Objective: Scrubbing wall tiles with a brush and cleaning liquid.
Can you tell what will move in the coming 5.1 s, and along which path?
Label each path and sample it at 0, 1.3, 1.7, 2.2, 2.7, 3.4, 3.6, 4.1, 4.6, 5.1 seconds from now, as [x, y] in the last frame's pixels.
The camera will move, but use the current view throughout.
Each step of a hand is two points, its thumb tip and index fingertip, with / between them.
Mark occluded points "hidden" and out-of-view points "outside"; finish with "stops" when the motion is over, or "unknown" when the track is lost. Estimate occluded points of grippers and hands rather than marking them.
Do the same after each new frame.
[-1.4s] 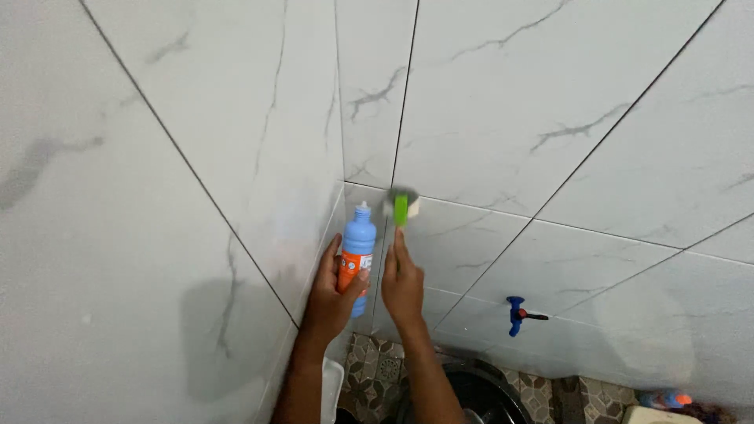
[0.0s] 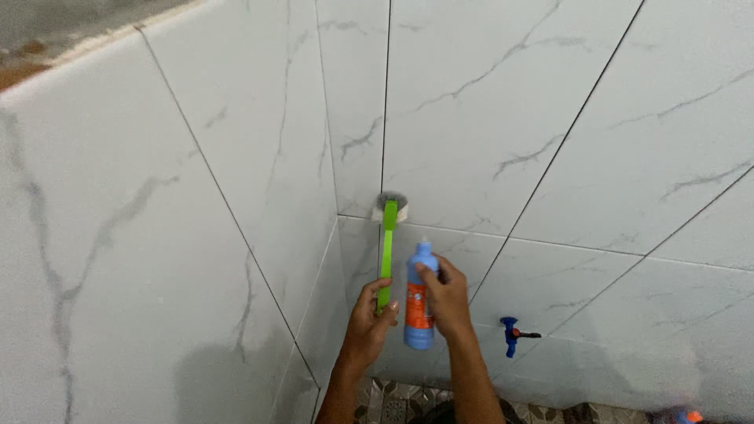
green-handled scrub brush: [388, 241] [381, 129] [383, 194] [392, 85] [397, 30] [398, 66] [399, 150] [409, 10] [394, 9] [610, 37]
blue cleaner bottle with orange label: [421, 297] [477, 218] [572, 76] [580, 37] [577, 36] [574, 40] [580, 38] [692, 0] [681, 12] [690, 14]
left hand: [396, 302]/[392, 280] [383, 188]/[381, 151] [384, 233]/[380, 199] [389, 157]/[386, 119] [394, 118]/[397, 76] [399, 135]/[399, 98] [402, 204]/[401, 169] [416, 99]/[412, 47] [405, 94]/[400, 46] [580, 119]/[588, 67]
right hand: [419, 265]/[416, 256] [444, 216]/[472, 181] [545, 107]/[582, 41] [567, 58]/[606, 11] [549, 56]/[600, 16] [553, 60]/[597, 21] [555, 70]/[598, 23] [647, 38]/outside [641, 44]/outside [648, 42]/outside

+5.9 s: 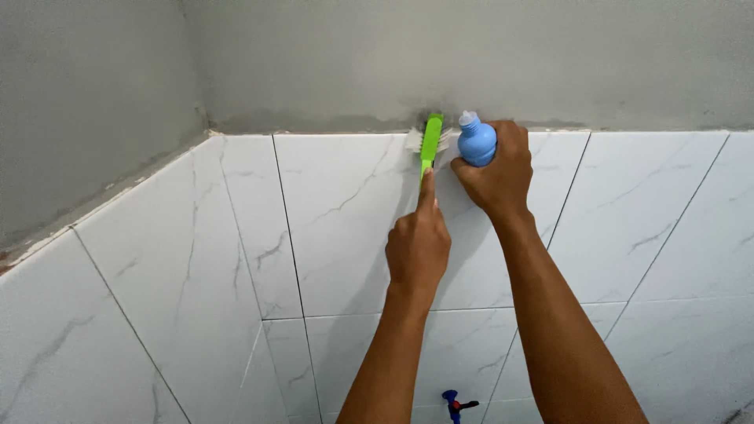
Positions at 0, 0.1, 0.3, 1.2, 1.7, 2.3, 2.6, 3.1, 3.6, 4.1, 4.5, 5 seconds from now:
green-handled scrub brush: [429, 152] [423, 169] [415, 240] [399, 180] [400, 176] [399, 260] [366, 258] [368, 196] [372, 192] [369, 207] [349, 231] [335, 195]
blue cleaner bottle with orange label: [478, 146] [477, 146] [475, 145] [473, 148] [476, 146] [467, 153] [455, 150] [445, 147] [458, 145] [460, 152] [456, 155] [455, 156]
left hand: [435, 209]/[428, 173] [427, 232]/[422, 194] [418, 290]/[412, 255] [406, 239]/[399, 204] [407, 230]/[398, 193] [402, 307]/[394, 268] [371, 306]/[363, 270] [375, 251]/[368, 215] [380, 245]/[372, 209] [378, 257]/[369, 220] [363, 278]/[354, 242] [347, 249]/[340, 213]
right hand: [462, 165]/[484, 133] [462, 165]/[483, 134] [462, 164]/[479, 138] [463, 166]/[481, 137] [470, 170]/[484, 139] [427, 170]/[419, 149] [420, 167]/[413, 155] [432, 159]/[442, 130] [448, 164]/[468, 135] [446, 166]/[467, 135] [442, 167]/[467, 139] [442, 168]/[463, 145]

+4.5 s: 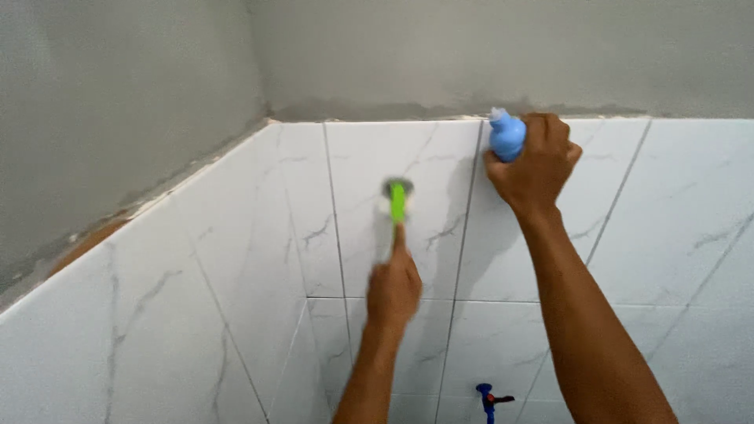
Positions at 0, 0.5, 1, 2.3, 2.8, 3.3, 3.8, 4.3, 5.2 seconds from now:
green-handled scrub brush: [398, 211] [387, 175] [373, 155] [349, 214] [348, 207] [346, 189] [341, 157] [337, 147] [342, 193]
blue cleaner bottle with orange label: [509, 139] [508, 141] [510, 144] [492, 134] [495, 135] [490, 140] [486, 145] [484, 146] [499, 159]
left hand: [409, 256]/[402, 222] [397, 226]/[391, 193] [381, 207]/[373, 171] [357, 252]/[350, 221] [356, 246]/[349, 216] [354, 234]/[346, 203] [349, 208]/[342, 176] [345, 198]/[337, 164] [351, 234]/[342, 202]
right hand: [494, 152]/[521, 123] [493, 153]/[518, 129] [497, 157]/[521, 123] [486, 150]/[502, 123] [485, 151]/[499, 118] [482, 155]/[497, 122] [480, 155]/[491, 130] [478, 153]/[489, 132] [482, 157]/[495, 148]

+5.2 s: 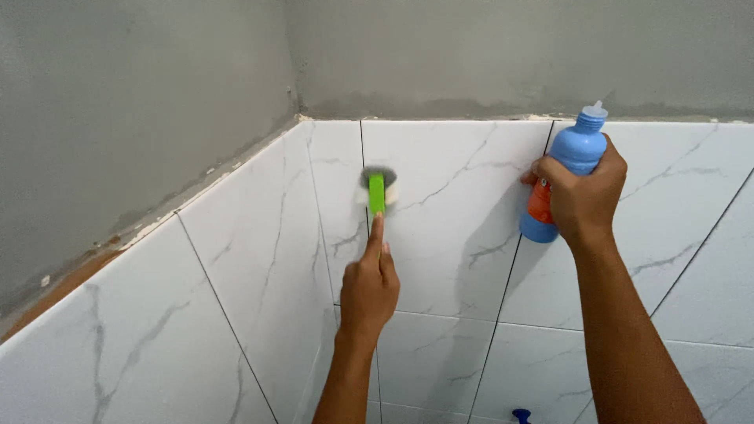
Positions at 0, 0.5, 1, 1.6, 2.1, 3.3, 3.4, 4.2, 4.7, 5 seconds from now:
green-handled scrub brush: [377, 203] [377, 238] [377, 215] [379, 195] [375, 143] [388, 183] [392, 169] [386, 244] [390, 203] [397, 236]
left hand: [384, 248]/[376, 212] [385, 277]/[377, 243] [386, 263]/[377, 229] [386, 249]/[376, 210] [383, 207]/[376, 168] [397, 237]/[388, 198] [402, 227]/[392, 189] [395, 289]/[391, 254] [397, 255]/[390, 217] [402, 278]/[396, 242]
right hand: [542, 171]/[558, 162] [537, 174]/[554, 161] [535, 175]/[557, 161] [538, 174]/[559, 160] [537, 180]/[563, 167] [543, 175]/[569, 165] [543, 179]/[565, 167] [532, 181]/[555, 162] stops

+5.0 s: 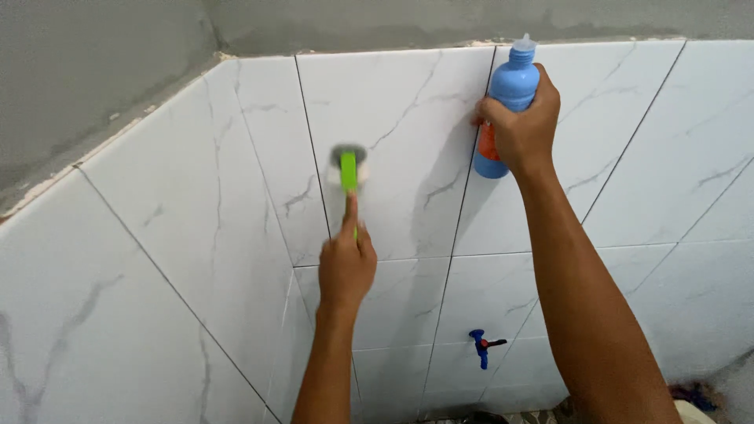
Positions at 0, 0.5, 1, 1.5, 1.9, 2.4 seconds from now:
green-handled scrub brush: [349, 180] [349, 212] [345, 187] [345, 156] [328, 83] [356, 169]
left hand: [359, 224]/[348, 187] [363, 252]/[354, 217] [360, 232]/[352, 195] [361, 207]/[347, 169] [345, 152]/[331, 106] [366, 216]/[355, 178]

